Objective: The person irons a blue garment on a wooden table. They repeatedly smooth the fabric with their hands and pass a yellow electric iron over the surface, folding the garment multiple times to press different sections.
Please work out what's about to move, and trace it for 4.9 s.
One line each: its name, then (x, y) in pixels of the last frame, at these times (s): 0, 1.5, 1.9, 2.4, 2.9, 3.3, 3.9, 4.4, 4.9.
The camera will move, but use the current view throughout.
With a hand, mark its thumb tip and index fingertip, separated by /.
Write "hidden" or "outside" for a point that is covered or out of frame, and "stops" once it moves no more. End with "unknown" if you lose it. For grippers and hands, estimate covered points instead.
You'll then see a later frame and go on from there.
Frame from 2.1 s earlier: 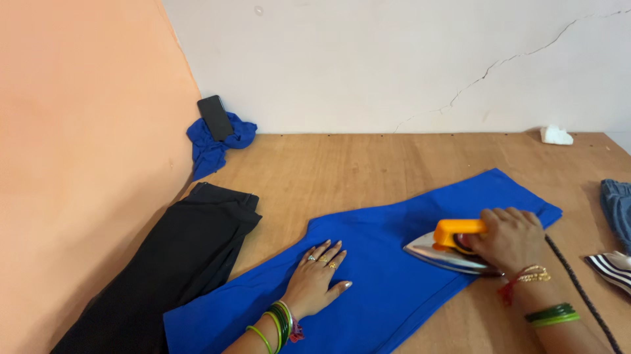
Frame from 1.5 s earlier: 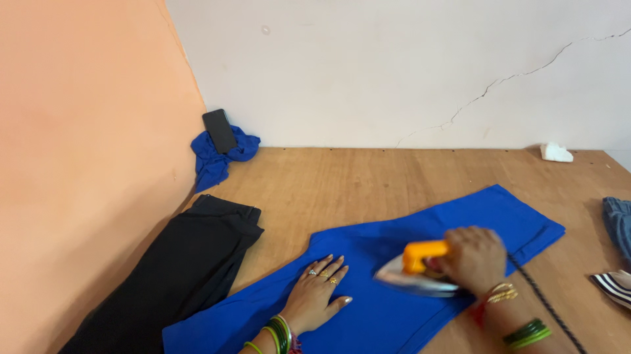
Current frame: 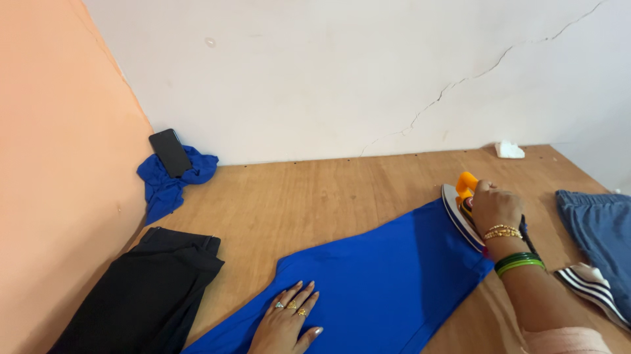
yellow electric iron: (467, 210) (452, 261) (425, 242) (402, 276) (375, 287) (339, 271) (299, 298) (439, 265) (425, 295)
left hand: (319, 331)/(314, 294) (318, 330)/(312, 294) (318, 331)/(314, 293) (318, 330)/(312, 295) (317, 326)/(309, 289) (308, 314)/(295, 283) (280, 290)/(262, 258) (285, 292)/(271, 259) (291, 297)/(278, 264)
right hand: (477, 197)/(490, 188) (467, 233)/(461, 222) (437, 220)/(449, 212) (415, 246)/(429, 233) (390, 252)/(399, 235) (360, 240)/(373, 230) (331, 261)/(344, 248) (457, 238)/(478, 232) (444, 275)/(460, 258)

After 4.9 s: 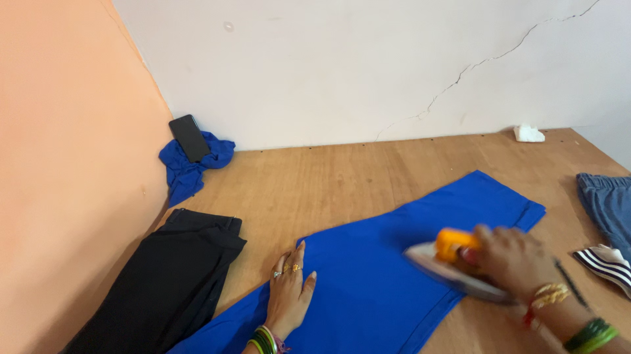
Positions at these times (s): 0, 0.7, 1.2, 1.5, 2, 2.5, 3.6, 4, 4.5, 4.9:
yellow electric iron: (461, 264) (549, 349) outside outside outside outside (328, 315) (308, 260) (359, 244) (366, 284)
bright blue trousers: (363, 277) (363, 277) (363, 277) (357, 290) (325, 260) (388, 263) (361, 285) stops
left hand: (313, 275)/(300, 244) (317, 286)/(303, 251) outside outside/(259, 342) (98, 323)/(80, 292) (211, 271)/(189, 259) (273, 299)/(256, 268) (270, 296)/(254, 263) (263, 293)/(254, 263) (270, 292)/(256, 262)
right hand: (466, 256)/(483, 240) (522, 290)/(520, 275) (538, 316)/(515, 294) (492, 279)/(486, 265) (504, 222)/(510, 205) (540, 152)/(537, 125) (337, 287)/(329, 259) (324, 236)/(322, 224) (371, 220)/(377, 213) (380, 251)/(388, 241)

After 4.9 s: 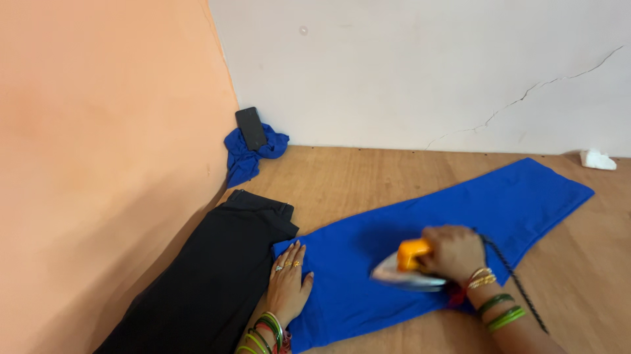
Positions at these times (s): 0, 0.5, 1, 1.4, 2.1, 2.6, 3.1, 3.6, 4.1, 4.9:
yellow electric iron: (416, 267) (375, 282) (378, 240) (377, 245) (484, 276) (444, 302) (493, 251) (400, 284) (491, 235) (465, 208)
right hand: (420, 250)/(429, 242) (380, 261)/(385, 252) (379, 227)/(394, 222) (383, 232)/(391, 227) (491, 260)/(503, 250) (438, 282)/(446, 273) (495, 233)/(502, 233) (394, 263)/(397, 257) (493, 221)/(501, 220) (474, 199)/(466, 183)

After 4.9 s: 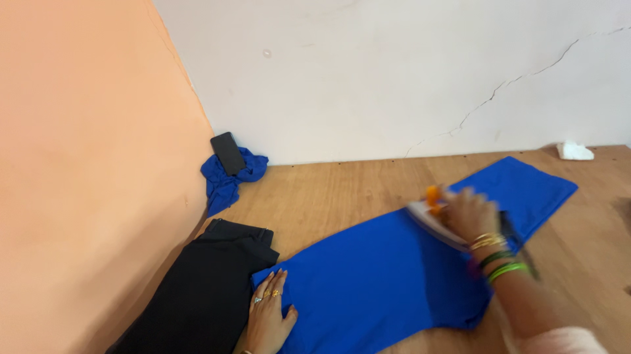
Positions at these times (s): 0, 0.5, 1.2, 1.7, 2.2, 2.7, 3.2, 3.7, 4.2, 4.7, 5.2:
yellow electric iron: (441, 218) (459, 254) (501, 259) (460, 237) (497, 211) (500, 206) (501, 201) (462, 237) (478, 230) (475, 218) (396, 289)
bright blue trousers: (399, 265) (388, 269) (388, 280) stops
left hand: (292, 308)/(281, 272) (319, 345)/(325, 326) outside (383, 298)/(369, 259) (375, 280)/(357, 248) (374, 280)/(357, 249) (376, 277)/(359, 247) (374, 281)/(357, 250) (371, 281)/(354, 250) (359, 304)/(344, 266) (343, 285)/(326, 254)
right hand: (455, 203)/(445, 187) (465, 238)/(463, 218) (504, 243)/(509, 223) (471, 222)/(470, 202) (505, 196)/(513, 182) (503, 197)/(521, 180) (510, 184)/(528, 173) (462, 225)/(458, 204) (482, 219)/(488, 204) (500, 212)/(487, 187) (420, 280)/(405, 256)

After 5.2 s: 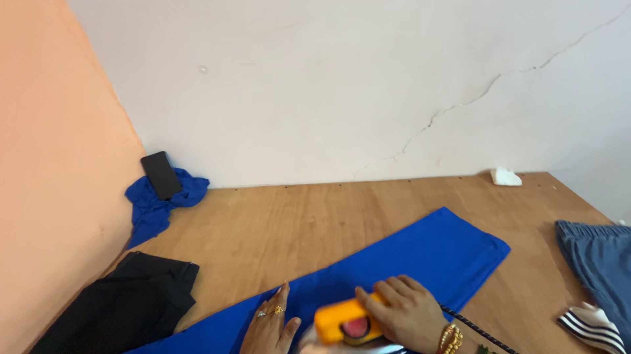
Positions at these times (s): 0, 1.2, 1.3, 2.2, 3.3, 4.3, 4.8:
yellow electric iron: (353, 329) (442, 293) (471, 275) (448, 248) (424, 295) outside outside
left hand: (300, 320)/(283, 283) (312, 339)/(296, 300) (312, 338)/(296, 298) (305, 304)/(284, 281) (315, 328)/(310, 295) outside/(290, 325) outside/(288, 325)
right hand: (379, 317)/(363, 291) (458, 279)/(463, 258) (492, 263)/(491, 247) (469, 242)/(465, 221) (428, 283)/(452, 272) outside/(411, 342) outside/(388, 353)

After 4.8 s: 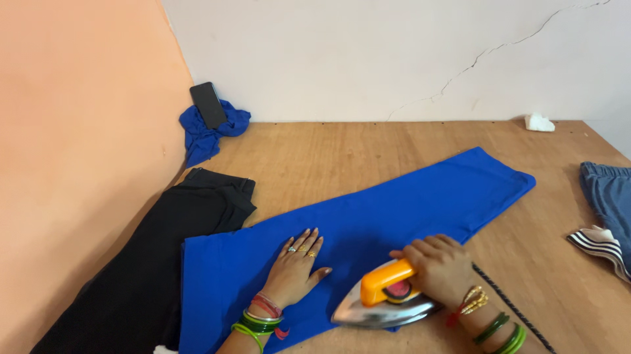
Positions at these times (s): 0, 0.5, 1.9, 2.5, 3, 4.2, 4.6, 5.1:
yellow electric iron: (391, 297) (414, 262) (393, 251) (411, 229) (435, 203) (480, 181) (483, 183) (514, 231)
left hand: (329, 270)/(319, 238) (329, 269)/(318, 237) (335, 270)/(315, 239) (356, 287)/(344, 250) (356, 285)/(345, 249) (351, 284)/(339, 247) (350, 284)/(338, 247) (341, 274)/(325, 241)
right hand: (397, 260)/(403, 254) (425, 245)/(432, 230) (393, 233)/(409, 232) (413, 214)/(432, 210) (438, 186)/(457, 180) (485, 169)/(507, 163) (489, 171)/(507, 168) (522, 216)/(548, 210)

